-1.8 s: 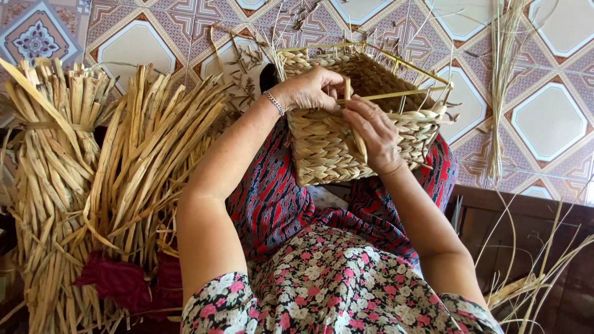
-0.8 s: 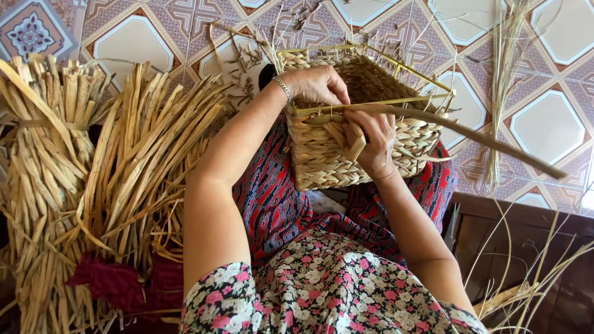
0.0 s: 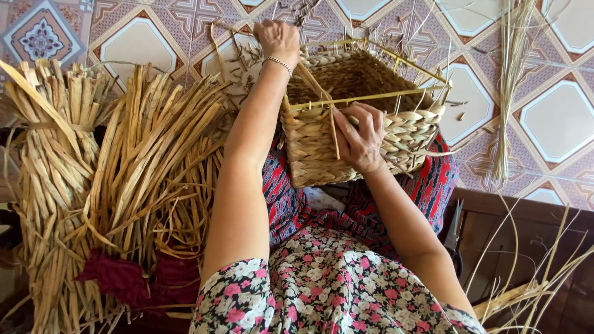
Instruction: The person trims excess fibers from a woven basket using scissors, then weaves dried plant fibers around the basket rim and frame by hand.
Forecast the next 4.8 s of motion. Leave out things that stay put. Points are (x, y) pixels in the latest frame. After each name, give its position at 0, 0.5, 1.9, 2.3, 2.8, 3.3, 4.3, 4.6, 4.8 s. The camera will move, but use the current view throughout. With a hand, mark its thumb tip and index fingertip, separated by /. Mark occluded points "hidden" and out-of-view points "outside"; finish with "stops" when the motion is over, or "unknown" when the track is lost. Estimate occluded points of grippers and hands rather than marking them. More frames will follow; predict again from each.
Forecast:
woven basket with metal frame: (362, 115) (363, 115) (363, 122) (365, 125) (362, 126) (364, 135) (367, 130) stops
long pale dried fiber strand: (317, 89) (326, 96) (414, 46) (376, 89) (386, 113) (358, 165) (266, 69) (261, 68) (257, 66)
shorter brown dried fiber strand: (436, 154) (436, 154) (441, 158) (387, 161) (387, 161) hidden hidden hidden hidden
left hand: (288, 48)/(280, 44) (315, 79)/(318, 81) (382, 86)/(373, 95) (367, 90)/(367, 81) (339, 115)/(337, 109) (362, 144)/(364, 129) (304, 81)/(323, 103) stops
right hand: (334, 125)/(334, 109) (336, 126)/(339, 110) (382, 110)/(386, 104) (385, 109)/(388, 105) (400, 107)/(413, 118) (371, 207)/(364, 198) (374, 122)/(362, 115) (371, 110)/(374, 110) (360, 131)/(366, 122)

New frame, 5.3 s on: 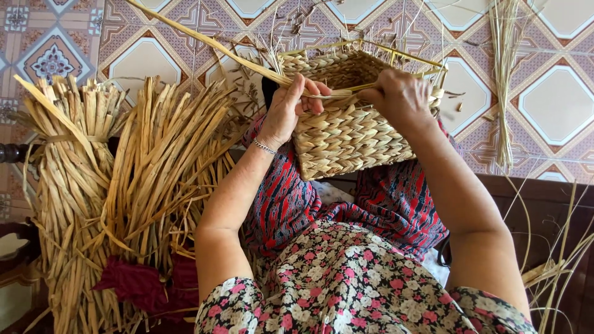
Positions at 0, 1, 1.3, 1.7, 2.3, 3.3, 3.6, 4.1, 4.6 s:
long pale dried fiber strand: (237, 58) (237, 170) (238, 170) (231, 171) (227, 172) (258, 213) (262, 213) (265, 210) (265, 208)
shorter brown dried fiber strand: hidden (432, 138) (408, 118) (422, 120) (311, 79) (326, 94) stops
left hand: (295, 77)/(315, 96) (369, 103)/(377, 97) (363, 98)/(380, 85) (340, 93)/(350, 94) (270, 32)/(260, 5) (315, 102)/(311, 105) (318, 100)/(317, 100) (316, 104)/(309, 103) (311, 113)/(309, 109)
right hand: (362, 92)/(381, 94) (364, 102)/(374, 105) (353, 123)/(352, 105) (346, 121)/(352, 100) (350, 108)/(346, 104) (331, 103)/(340, 109) stops

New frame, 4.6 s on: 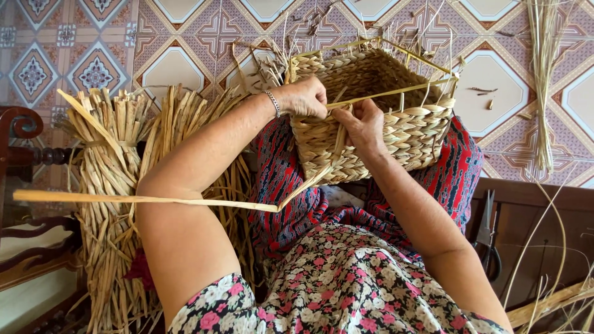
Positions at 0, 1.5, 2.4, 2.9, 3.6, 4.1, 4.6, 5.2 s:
woven basket with metal frame: (371, 111) (357, 113) (346, 107) (345, 109) (345, 109) (344, 109) (343, 108) (342, 113)
long pale dried fiber strand: (271, 208) (279, 225) (249, 220) (251, 132) (260, 151) (250, 142) (294, 116) (298, 106)
shorter brown dried fiber strand: (338, 96) hidden (299, 133) (300, 148) (302, 167) (310, 153) (305, 153) (308, 109)
left hand: (318, 115)/(318, 111) (322, 121)/(333, 105) (288, 152)/(284, 155) (299, 137)/(287, 115) (318, 120)/(317, 112) (300, 116)/(290, 112) (299, 124)/(284, 117) (283, 114)/(273, 110)
right hand: (337, 110)/(346, 108) (336, 116)/(329, 100) (324, 106)/(320, 83) (319, 99)/(315, 91) (309, 101)/(308, 99) (311, 103)/(309, 98) (306, 92)/(306, 81) (308, 111)/(306, 100)

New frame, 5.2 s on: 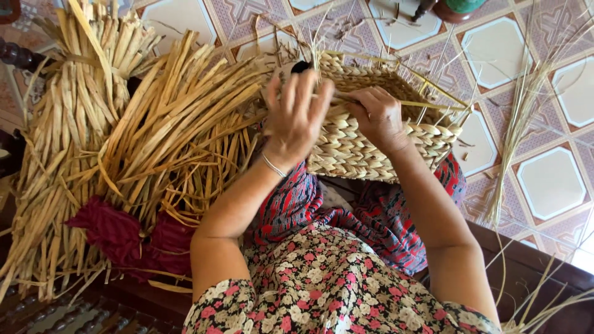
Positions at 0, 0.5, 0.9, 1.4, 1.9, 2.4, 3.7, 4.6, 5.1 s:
woven basket with metal frame: (382, 119) (387, 119) (391, 119) (393, 114) (397, 117) (392, 116) (400, 116) (405, 118) (409, 114)
long pale dried fiber strand: (342, 96) (324, 89) (309, 83) (317, 147) (307, 154) (325, 140) (354, 186) (340, 186) (353, 122)
shorter brown dried fiber strand: (348, 103) (364, 66) (345, 80) (339, 103) (317, 103) (284, 127) (269, 111) (302, 173) (310, 157)
left hand: (330, 98)/(324, 91) (357, 106)/(355, 97) (350, 116)/(357, 104) (328, 102)/(328, 102) (305, 104)/(300, 96) (301, 155)/(297, 149) (344, 140)/(354, 131) (360, 112)/(369, 111) (360, 45)/(356, 39)
right hand: (349, 105)/(351, 94) (365, 96)/(369, 88) (361, 99)/(363, 97) (361, 98)/(364, 98) (357, 98)/(359, 99) (359, 124)/(352, 99) (368, 128)/(365, 102) (367, 131)/(366, 111) (366, 135)/(379, 134)

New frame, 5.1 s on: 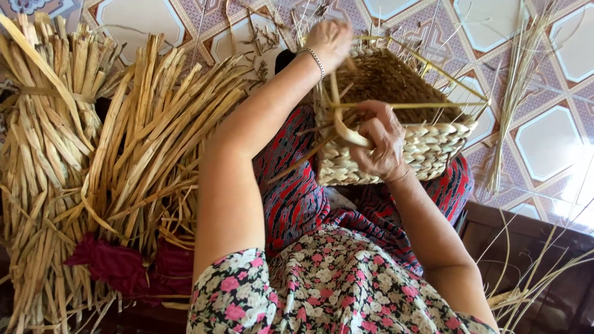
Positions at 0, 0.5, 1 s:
long pale dried fiber strand: (340, 121) (338, 102) (338, 99)
left hand: (340, 40)/(336, 34) (305, 5)/outside (327, 88)/(323, 85)
right hand: (352, 136)/(365, 133) (351, 128)/(360, 123) (343, 129)/(361, 107)

